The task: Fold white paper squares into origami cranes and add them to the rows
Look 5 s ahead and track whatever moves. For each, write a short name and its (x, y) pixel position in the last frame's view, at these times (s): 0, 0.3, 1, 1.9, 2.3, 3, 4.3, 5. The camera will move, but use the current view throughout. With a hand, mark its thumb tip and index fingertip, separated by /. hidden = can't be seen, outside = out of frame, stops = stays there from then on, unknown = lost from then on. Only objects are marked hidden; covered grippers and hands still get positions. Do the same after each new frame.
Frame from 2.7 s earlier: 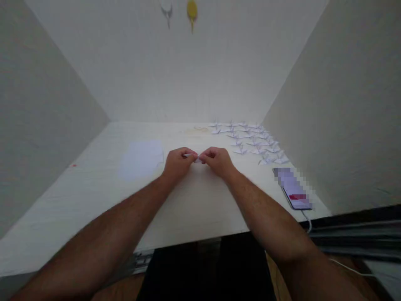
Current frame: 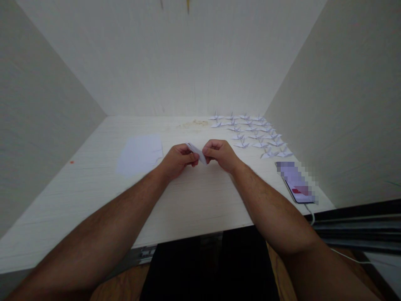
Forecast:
left hand: (201, 158)/(198, 155) (201, 158)/(199, 155) (202, 153)/(200, 153) (199, 152)/(198, 155) (198, 151)/(199, 155) (197, 148)/(195, 150) (200, 151)/(197, 154) (197, 148)/(195, 153)
right hand: (201, 150)/(205, 154) (201, 150)/(205, 153) (203, 151)/(204, 152) (201, 151)/(200, 156) (202, 152)/(200, 156) (201, 153)/(195, 153) (202, 150)/(203, 154) (201, 151)/(203, 153)

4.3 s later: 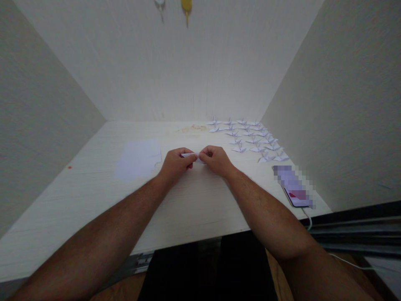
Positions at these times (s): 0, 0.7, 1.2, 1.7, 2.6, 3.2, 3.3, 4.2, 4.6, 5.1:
right hand: (200, 155)/(201, 159) (200, 155)/(201, 158) (198, 154)/(196, 147) (200, 154)/(202, 157) (200, 156)/(201, 158) (199, 157)/(197, 161) (200, 157)/(197, 161) (200, 160)/(192, 159) (198, 153)/(200, 154) (197, 155)/(200, 155)

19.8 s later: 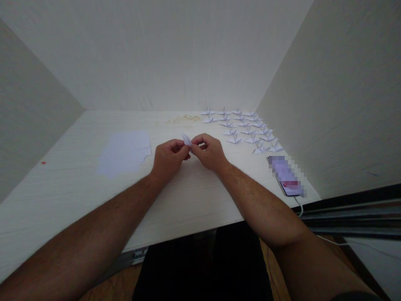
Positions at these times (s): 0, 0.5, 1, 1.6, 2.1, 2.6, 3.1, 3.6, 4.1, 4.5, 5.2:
partly folded white paper crane: (188, 142) (189, 145) (189, 146) (189, 148) (192, 150) (194, 150) (195, 152) (195, 149) (192, 147) (190, 148) (187, 151)
left hand: (189, 147)/(190, 150) (188, 147)/(189, 149) (187, 148)/(187, 151) (190, 147)/(188, 150) (194, 149)/(191, 153) (196, 149)/(192, 153) (198, 151)/(195, 155) (196, 149)/(194, 154) (193, 147)/(191, 151) (191, 147)/(188, 151) (185, 146)/(185, 144)

